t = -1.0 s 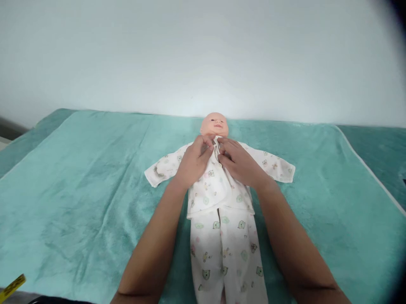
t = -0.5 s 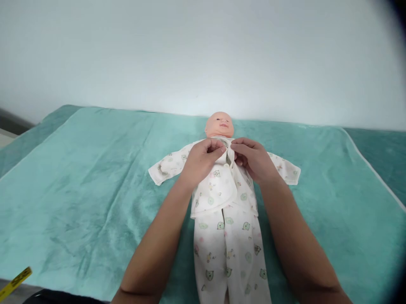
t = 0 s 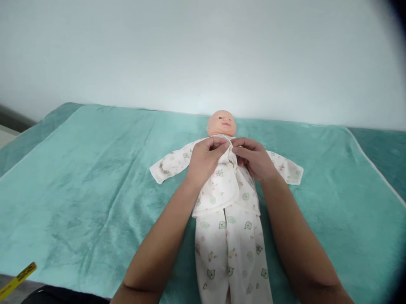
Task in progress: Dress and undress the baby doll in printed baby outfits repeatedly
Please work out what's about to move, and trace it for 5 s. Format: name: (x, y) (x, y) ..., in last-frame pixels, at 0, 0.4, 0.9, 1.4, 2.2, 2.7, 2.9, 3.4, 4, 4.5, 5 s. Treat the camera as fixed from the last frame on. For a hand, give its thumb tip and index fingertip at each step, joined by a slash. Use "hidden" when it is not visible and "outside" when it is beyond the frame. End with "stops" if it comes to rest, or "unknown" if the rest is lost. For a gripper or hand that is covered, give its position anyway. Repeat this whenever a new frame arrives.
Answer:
white bear-print baby shirt: (225, 176) (224, 176) (224, 176) (226, 177) (226, 176) (225, 178) (225, 185) (220, 184) (227, 181) stops
left hand: (230, 144)/(230, 146) (229, 145)/(226, 149) (226, 150)/(224, 143) (228, 148)/(223, 140) (225, 150)/(223, 143) (231, 167)/(225, 170) (227, 174)/(225, 176) (216, 173)/(219, 180) (234, 170)/(232, 172) (233, 160)/(234, 161) (233, 161)/(233, 160)
right hand: (233, 149)/(234, 150) (228, 155)/(229, 155) (226, 156)/(230, 147) (229, 153)/(230, 147) (229, 146)/(230, 148) (228, 180)/(239, 177) (223, 176)/(237, 176) (227, 175)/(231, 177) (235, 163)/(236, 167) (235, 165)/(234, 166) (233, 165)/(234, 170)

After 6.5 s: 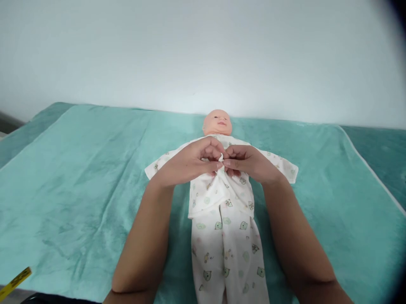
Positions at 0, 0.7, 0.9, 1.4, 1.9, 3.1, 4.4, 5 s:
white bear-print baby shirt: (221, 181) (218, 178) (218, 161) (222, 165) stops
left hand: (225, 165)/(225, 158) (216, 174)/(223, 164) (220, 208)/(222, 200) (206, 225)/(206, 229) (185, 217)/(184, 219) (188, 250)/(184, 241) (200, 249)/(209, 231) (218, 243)/(224, 233)
right hand: (223, 163)/(226, 167) (227, 170)/(227, 170) (232, 210)/(233, 204) (249, 217)/(250, 222) (260, 216)/(257, 212) (273, 291)/(270, 276) (256, 280)/(243, 264) (238, 233)/(229, 226)

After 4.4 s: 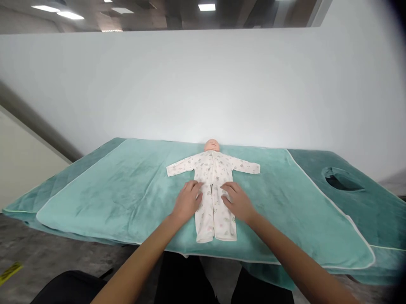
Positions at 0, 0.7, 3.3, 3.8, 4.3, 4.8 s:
white baby outfit with teal and pink print: hidden hidden hidden (224, 229) (271, 179) (262, 181)
left hand: (201, 194)/(205, 186) (209, 190)/(213, 189) unknown
right hand: (224, 196)/(219, 190) (219, 188)/(216, 187) (243, 202)/(240, 202) (219, 238)/(221, 211) (271, 181)/(273, 172) (265, 194)/(263, 181)

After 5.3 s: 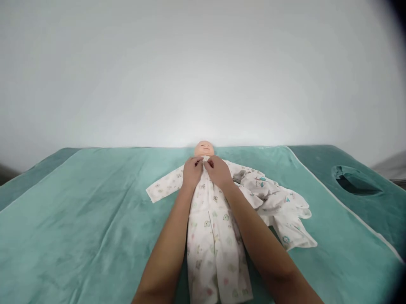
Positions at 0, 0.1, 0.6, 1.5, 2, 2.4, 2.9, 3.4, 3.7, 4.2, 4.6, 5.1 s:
left hand: (200, 162)/(204, 160) (201, 162)/(206, 160) (201, 162)/(208, 157) (201, 176)/(209, 169) (202, 176)/(210, 169) (202, 177)/(210, 171) (206, 181)/(210, 179) stops
right hand: (207, 163)/(209, 167) (205, 161)/(209, 165) (210, 157)/(213, 162) (215, 175)/(216, 179) (213, 170)/(216, 176) (215, 169)/(217, 175) (209, 188)/(216, 191) (216, 184)/(219, 189) (214, 180)/(216, 186) (213, 178)/(214, 183) stops

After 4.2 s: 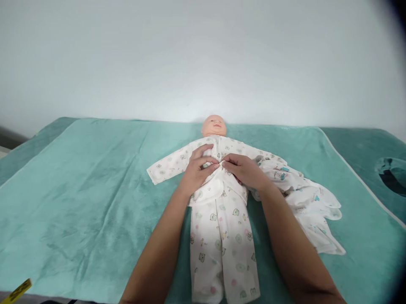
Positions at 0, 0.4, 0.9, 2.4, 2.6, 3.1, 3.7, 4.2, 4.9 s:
white bear-print baby shirt: (218, 176) (218, 175) (218, 175) (186, 167) (181, 167) (166, 169) (188, 174) (187, 175) (192, 175)
white baby outfit with teal and pink print: (304, 200) (304, 200) (304, 200) (312, 207) (329, 211) (347, 214) stops
left hand: (218, 165)/(219, 165) (218, 164)/(219, 165) (217, 164)/(219, 163) (172, 150)/(167, 152) unknown
right hand: (224, 163)/(224, 169) (223, 162)/(226, 168) (223, 162)/(224, 167) (250, 167)/(251, 165) (267, 177)/(268, 168) (215, 151)/(212, 139) (220, 146)/(216, 138) (186, 160)/(184, 152) (194, 143)/(189, 141)

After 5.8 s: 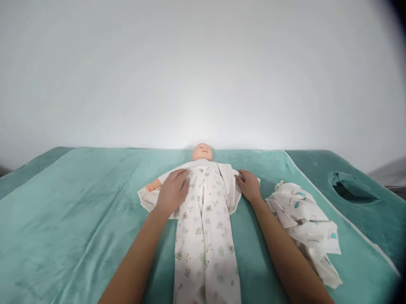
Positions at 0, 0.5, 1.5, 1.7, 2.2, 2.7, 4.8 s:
white bear-print baby pants: (206, 232) (206, 232) (206, 232) (206, 232) (198, 247) (197, 248) outside
baby doll: (206, 190) (208, 192) (189, 194) (194, 189) (195, 194) stops
left hand: (186, 179)/(191, 170) (220, 176)/(221, 161) (209, 167)/(207, 161) (222, 176)/(219, 168) (192, 185)/(187, 173) (186, 195)/(182, 194) unknown
right hand: (236, 175)/(237, 171) (240, 174)/(238, 173) (257, 168)/(252, 171) (255, 166)/(249, 167) (216, 191)/(215, 175) (205, 192)/(216, 198) outside

